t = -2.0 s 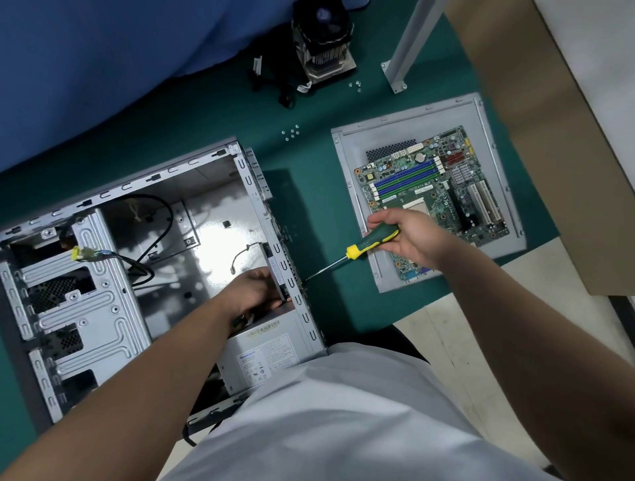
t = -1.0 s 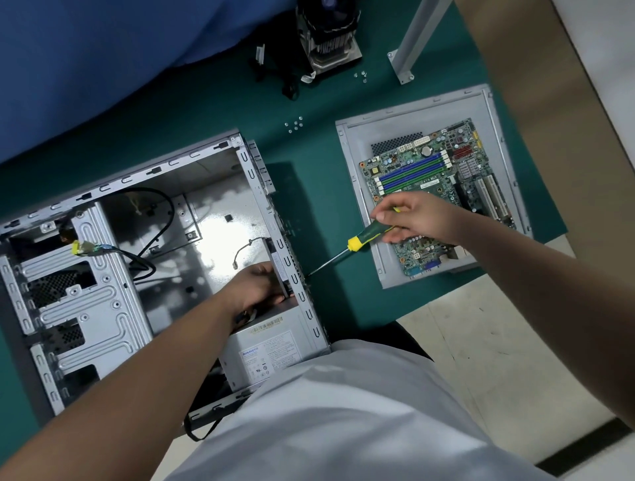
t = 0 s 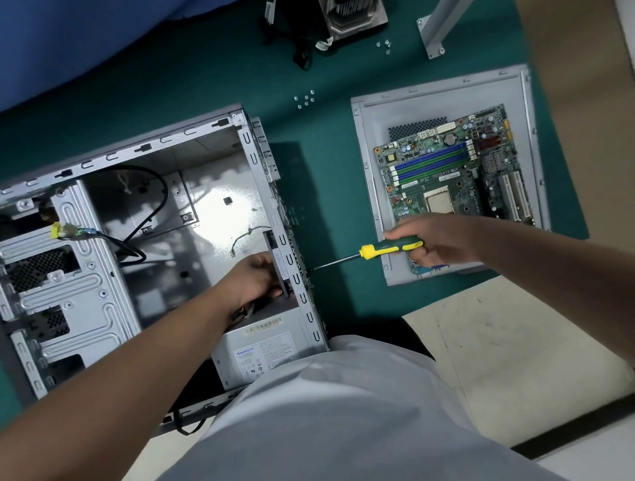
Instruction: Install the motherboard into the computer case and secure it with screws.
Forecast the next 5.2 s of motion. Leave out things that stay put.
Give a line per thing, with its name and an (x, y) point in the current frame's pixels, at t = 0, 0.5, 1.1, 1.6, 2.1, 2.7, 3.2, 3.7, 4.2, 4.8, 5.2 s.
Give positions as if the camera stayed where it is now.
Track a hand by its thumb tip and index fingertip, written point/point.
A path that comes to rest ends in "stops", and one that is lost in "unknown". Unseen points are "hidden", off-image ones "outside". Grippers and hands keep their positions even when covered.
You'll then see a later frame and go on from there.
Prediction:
green and yellow screwdriver: (368, 252) (364, 251) (364, 258) (364, 257) (372, 262) (347, 231) (269, 360) stops
left hand: (276, 274)/(291, 277) (275, 277)/(290, 280) (277, 281)/(290, 280) (279, 278)/(292, 280) (278, 284)/(290, 282) (266, 285)/(272, 284) (257, 294)/(270, 299) (288, 301)/(281, 312) (290, 294)/(277, 305) (278, 280)/(284, 291) (292, 279)/(284, 288)
right hand: (385, 241)/(393, 248) (392, 215)/(390, 232) (393, 219)/(387, 222) (395, 222)/(388, 224) (405, 217)/(401, 236) (361, 226)/(371, 217) (326, 247)/(325, 235) (294, 297)/(285, 288) (283, 280)/(275, 269) (285, 263)/(268, 256) (286, 269)/(280, 252)

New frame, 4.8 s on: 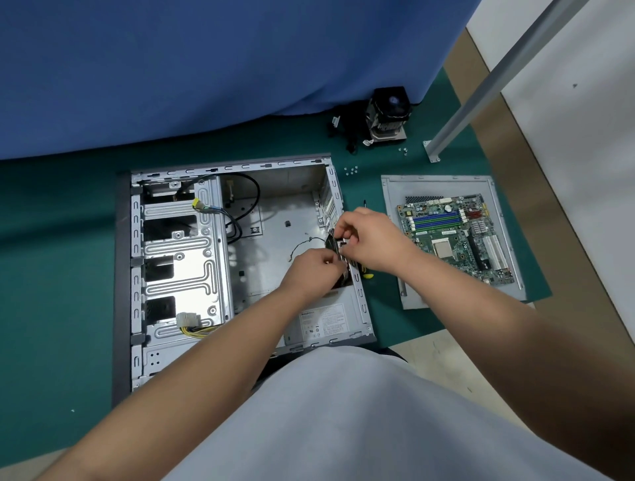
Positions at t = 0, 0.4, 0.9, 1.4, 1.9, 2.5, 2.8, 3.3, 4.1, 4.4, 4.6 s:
open metal computer case: (245, 271) (245, 271) (245, 271) (245, 271) (245, 262) (221, 254) (224, 244) (246, 238) stops
black cable with connector: (248, 373) (248, 373) (248, 373) (248, 373) (248, 373) (248, 373) (248, 373) (248, 373) (136, 381) (30, 298) outside
left hand: (338, 264)/(340, 274) (348, 265)/(343, 269) (352, 265)/(340, 267) (339, 271)/(325, 279) (232, 269)/(224, 225) (200, 250)/(212, 193) (193, 222)/(233, 173) (207, 213)/(259, 180) (192, 271)/(149, 309) (137, 239)/(108, 258) (131, 232)/(118, 229)
right hand: (349, 248)/(338, 240) (347, 254)/(345, 241) (343, 253)/(344, 241) (359, 248)/(348, 242) (331, 216)/(319, 191) (330, 232)/(325, 217) (324, 251)/(322, 245) (319, 270)/(323, 273) (343, 222)/(351, 193) stops

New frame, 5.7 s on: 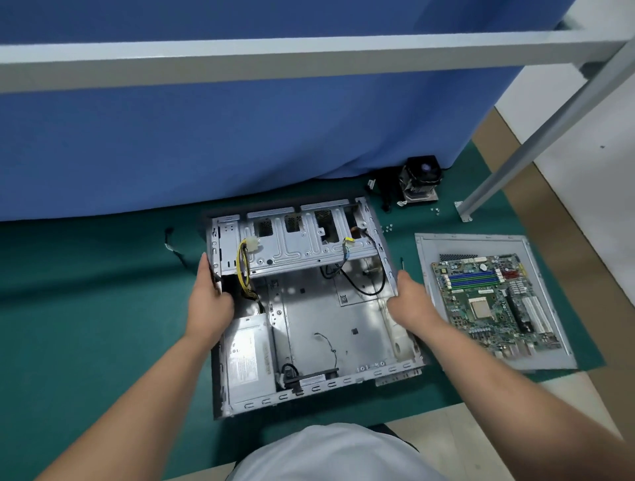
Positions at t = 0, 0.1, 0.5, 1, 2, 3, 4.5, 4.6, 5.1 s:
left hand: (221, 295)/(207, 251) (227, 285)/(214, 242) (220, 259)/(219, 248) (220, 248)/(208, 246) (276, 274)/(282, 251) (279, 309)/(273, 314) (418, 269)/(432, 264) (455, 277)/(465, 272) (474, 323)/(453, 318)
right hand: (402, 302)/(395, 286) (406, 304)/(401, 283) (388, 280)/(399, 275) (387, 276)/(400, 278) (386, 283)/(402, 263) (327, 360)/(324, 360) (473, 257)/(464, 248) (501, 267)/(499, 256) (525, 312)/(542, 307)

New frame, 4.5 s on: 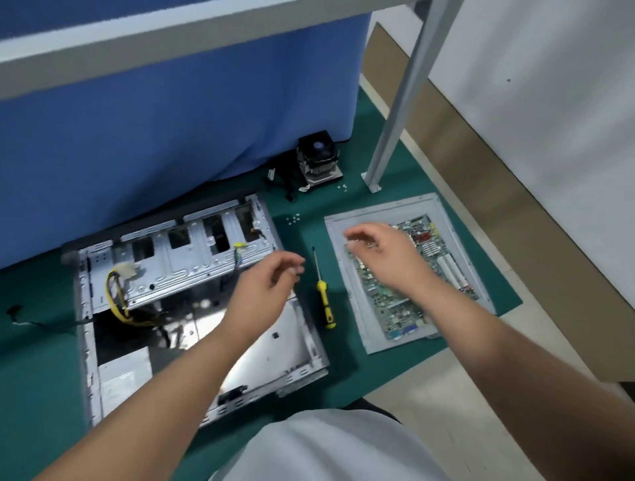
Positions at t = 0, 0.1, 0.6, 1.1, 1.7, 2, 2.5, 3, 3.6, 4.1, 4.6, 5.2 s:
green motherboard: (409, 276) (409, 276) (407, 275) (410, 273) (346, 252) (255, 283) (157, 328) (114, 403) (189, 377) (207, 360) (214, 347) (228, 330)
left hand: (293, 271)/(303, 263) (338, 267)/(346, 260) (386, 300)/(371, 297) (380, 294)/(377, 296) (309, 263)/(308, 268) (215, 301)/(221, 299) (117, 348)/(128, 338) (37, 409)/(92, 368) (144, 386)/(174, 367) (98, 358)/(107, 343) (134, 325)/(133, 291) (133, 329)/(135, 293)
right hand: (349, 243)/(343, 234) (392, 240)/(392, 228) (441, 272)/(458, 262) (446, 271)/(462, 269) (384, 252)/(408, 254) (304, 272)/(329, 272) (187, 391)/(173, 350) (139, 462)/(135, 400) (214, 407)/(205, 371) (229, 387)/(222, 362) (229, 377)/(224, 359) (247, 361)/(240, 348)

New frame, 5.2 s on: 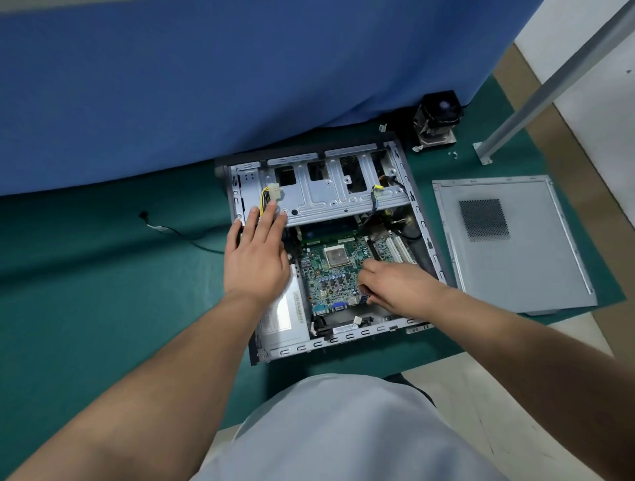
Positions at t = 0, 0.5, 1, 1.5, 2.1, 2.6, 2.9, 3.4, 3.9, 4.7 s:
green motherboard: (352, 266) (351, 262) (353, 270) (349, 271) (353, 276) stops
right hand: (371, 296)/(364, 284) (367, 297)/(358, 281) (369, 316)/(359, 297) (365, 312)/(353, 297) (374, 317)/(359, 314) (374, 271)/(386, 277) (373, 269)/(381, 275) (371, 265)/(381, 270) (365, 244)/(366, 246) (381, 283)/(385, 272)

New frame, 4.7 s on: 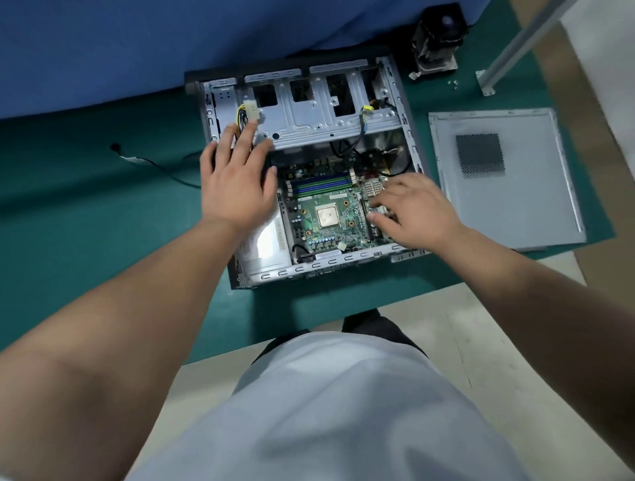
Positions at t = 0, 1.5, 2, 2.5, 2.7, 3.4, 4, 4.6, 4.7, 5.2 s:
left hand: (271, 172)/(268, 149) (339, 204)/(335, 178) (343, 190)/(323, 183) (345, 201)/(326, 186) (345, 201)/(324, 183) (332, 235)/(343, 193) (326, 236)/(343, 194) (358, 184)/(360, 169) (357, 155)/(365, 144) (349, 91)/(336, 60)
right hand: (369, 212)/(374, 204) (394, 149)/(378, 101) (396, 147)/(379, 100) (395, 147)/(380, 99) (395, 148)/(379, 100) (395, 148)/(380, 99) (394, 150)/(380, 100) (393, 156)/(379, 104) (392, 155)/(379, 102) (429, 113)/(421, 98)

